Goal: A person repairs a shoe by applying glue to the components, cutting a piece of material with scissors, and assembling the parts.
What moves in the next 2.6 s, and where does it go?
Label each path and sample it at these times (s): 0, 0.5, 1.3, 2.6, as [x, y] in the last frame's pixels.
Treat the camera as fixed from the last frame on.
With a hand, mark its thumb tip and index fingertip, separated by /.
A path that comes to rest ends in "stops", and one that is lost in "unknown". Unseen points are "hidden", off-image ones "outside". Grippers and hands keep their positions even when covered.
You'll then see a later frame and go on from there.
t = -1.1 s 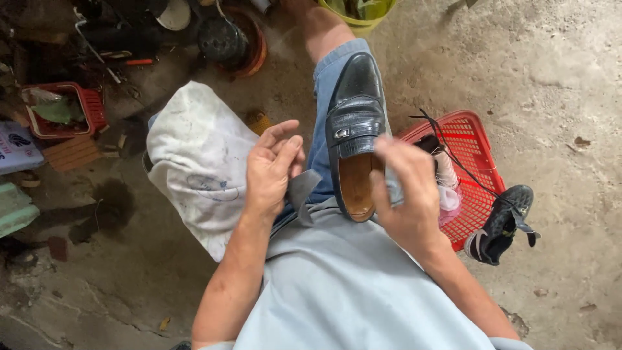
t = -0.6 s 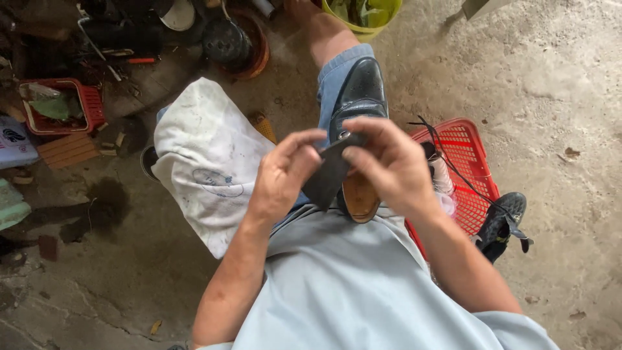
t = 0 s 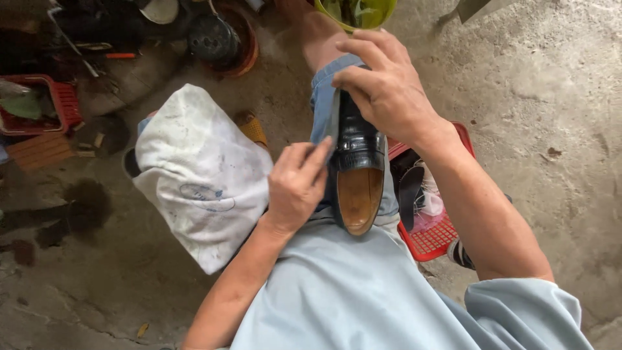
black leather loafer: [360, 148] [366, 144] [365, 147] [257, 175]
dark grey piece of sole material: [333, 128] [339, 119] [341, 124] [212, 195]
left hand: [317, 157]/[328, 138] [353, 169]/[339, 132] [336, 150]/[332, 137] [196, 211]/[192, 204]
right hand: [342, 82]/[338, 82] [347, 95]/[348, 77] [362, 200]/[365, 192] [271, 235]/[270, 222]

